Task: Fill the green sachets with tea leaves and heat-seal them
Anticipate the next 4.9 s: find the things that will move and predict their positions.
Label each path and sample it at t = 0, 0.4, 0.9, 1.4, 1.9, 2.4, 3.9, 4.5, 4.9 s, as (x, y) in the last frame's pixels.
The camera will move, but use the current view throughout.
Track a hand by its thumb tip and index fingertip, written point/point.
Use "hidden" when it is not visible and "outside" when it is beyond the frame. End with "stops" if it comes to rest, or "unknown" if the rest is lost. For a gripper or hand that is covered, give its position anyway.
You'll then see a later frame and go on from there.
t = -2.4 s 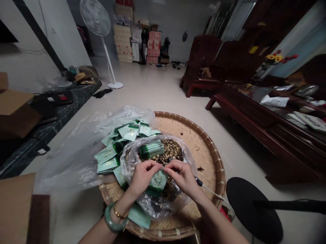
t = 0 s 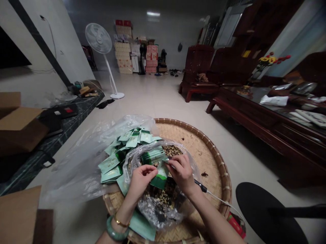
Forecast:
green sachet: (160, 175) (163, 163) (164, 171) (165, 176) (164, 179) (161, 184) (149, 170) (150, 169) (155, 170)
handful of dried tea leaves: hidden hidden hidden hidden hidden hidden hidden (169, 172) (174, 159)
left hand: (159, 170)/(157, 171) (157, 170)/(159, 170) (157, 178)/(160, 181) (155, 179)/(159, 171) (157, 186)/(164, 170) (159, 188)/(163, 176) (148, 175)/(148, 164) (149, 175)/(148, 164) (154, 175)/(153, 164)
right hand: (169, 162)/(165, 163) (170, 166)/(169, 168) (167, 178)/(165, 176) (169, 179)/(163, 181) (166, 176)/(157, 179) (165, 185)/(161, 196) (161, 187)/(154, 176) (172, 158)/(167, 163) (179, 150)/(175, 151)

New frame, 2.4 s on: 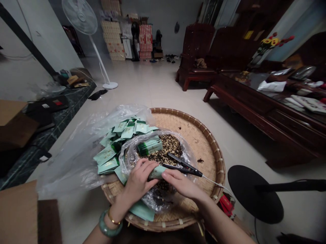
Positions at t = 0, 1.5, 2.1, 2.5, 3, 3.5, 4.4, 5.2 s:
green sachet: (158, 172) (146, 160) (147, 159) (151, 160) (152, 162) (152, 162) (142, 161) (145, 162)
handful of dried tea leaves: hidden hidden (166, 160) (170, 148) (161, 150) hidden hidden hidden
left hand: (156, 176)/(160, 165) (145, 164)/(144, 154) (146, 165)/(145, 154) (150, 164)/(150, 154) (154, 164)/(153, 154) (153, 166)/(152, 156) (146, 162)/(144, 148) (147, 163)/(147, 150)
right hand: (161, 174)/(158, 183) (159, 174)/(151, 165) (168, 148)/(164, 152) (176, 139)/(172, 140) (174, 137)/(164, 137) (172, 143)/(157, 149) (159, 153)/(157, 152) (151, 155)/(143, 154)

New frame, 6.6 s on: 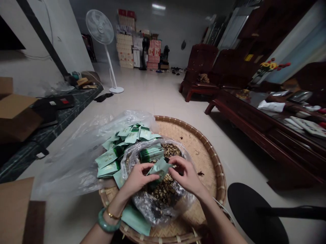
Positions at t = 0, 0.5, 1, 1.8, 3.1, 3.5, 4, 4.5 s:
green sachet: (159, 169) (164, 171) (155, 183) (157, 183) (156, 182) (155, 182) (156, 184) (158, 183)
left hand: (159, 177)/(160, 168) (158, 181)/(152, 187) (159, 183)/(165, 179) (161, 184)/(163, 183) (164, 191)/(155, 190) (164, 191)/(159, 189) (165, 192)/(160, 189) (160, 172)/(160, 177)
right hand: (168, 168)/(167, 167) (171, 158)/(170, 163) (160, 196)/(159, 188) (164, 178)/(162, 183) (159, 189)/(159, 182) (157, 185)/(155, 185) (158, 183)/(160, 187) (164, 173)/(162, 169)

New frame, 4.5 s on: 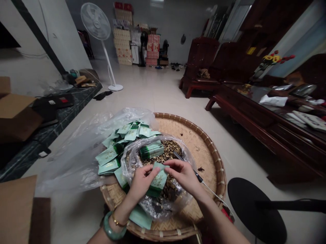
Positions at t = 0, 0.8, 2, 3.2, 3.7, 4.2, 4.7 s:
black handheld heat sealer: (185, 165) (185, 165) (185, 165) (185, 165) (185, 165) (185, 165) (179, 160)
green sachet: (158, 180) (157, 178) (157, 174) (162, 179) (163, 180) (161, 186) (159, 178)
left hand: (160, 168)/(160, 174) (156, 164)/(157, 164) (162, 178)/(161, 178) (164, 188)/(164, 184) (166, 190)/(167, 182) (163, 169)/(162, 172) (169, 174)/(167, 171)
right hand: (164, 170)/(162, 165) (164, 166)/(164, 168) (163, 174)/(160, 170) (167, 175)/(169, 178) (168, 173)/(167, 163) (164, 169)/(166, 173) (175, 161)/(175, 153)

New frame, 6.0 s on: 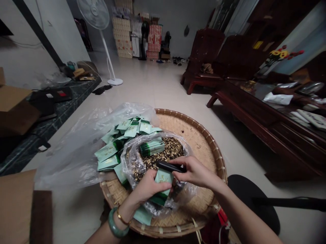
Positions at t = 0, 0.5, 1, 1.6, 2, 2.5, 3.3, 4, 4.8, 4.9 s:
black handheld heat sealer: (174, 168) (184, 160) (172, 163) (173, 163) (174, 162) (179, 165) (177, 171) stops
green sachet: (161, 185) (161, 177) (161, 178) (161, 176) (161, 174) (162, 173) (149, 157) (128, 127) stops
green sachet: hidden hidden hidden hidden hidden hidden hidden (154, 145) (153, 157) (153, 157)
left hand: (173, 187)/(171, 182) (173, 181)/(170, 177) (173, 179)/(169, 175) (172, 178)/(168, 173) (171, 177)/(167, 174) (172, 177)/(168, 172) (141, 147)/(144, 149) (147, 152)/(151, 149) (148, 155)/(150, 155) (148, 154)/(147, 154)
right hand: (176, 174)/(167, 172) (179, 162)/(171, 155) (173, 168)/(166, 162) (172, 169)/(166, 161) (174, 166)/(167, 161) (174, 164)/(172, 155) (175, 155)/(174, 146) (166, 152)/(162, 145) (164, 150)/(162, 142) (163, 151)/(161, 141)

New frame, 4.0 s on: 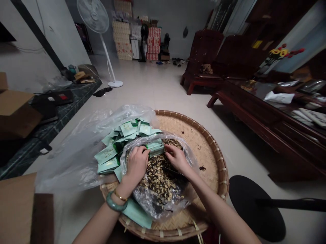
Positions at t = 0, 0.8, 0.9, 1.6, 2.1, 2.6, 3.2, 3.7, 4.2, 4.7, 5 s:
green sachet: (154, 147) (153, 159) (153, 159) (155, 164) (155, 169) (159, 171) (159, 168) (165, 169) (165, 171) (162, 180) (158, 176)
left hand: (147, 154)/(151, 151) (148, 157)/(149, 157) (148, 156)/(147, 156) (154, 160)/(151, 157) (154, 161)/(151, 160) (160, 166)/(157, 163) (157, 166)/(158, 163) (159, 165)/(160, 163) (158, 180)/(162, 164) (157, 184)/(165, 172) (155, 180)/(159, 169)
right hand: (167, 154)/(162, 147) (164, 152)/(162, 144) (163, 153)/(161, 143) (164, 155)/(160, 147) (166, 158)/(164, 146) (170, 158)/(166, 153) (168, 158)/(167, 159) (164, 175)/(157, 174) (167, 172)/(157, 175) (168, 180)/(158, 184) (182, 171)/(173, 166)

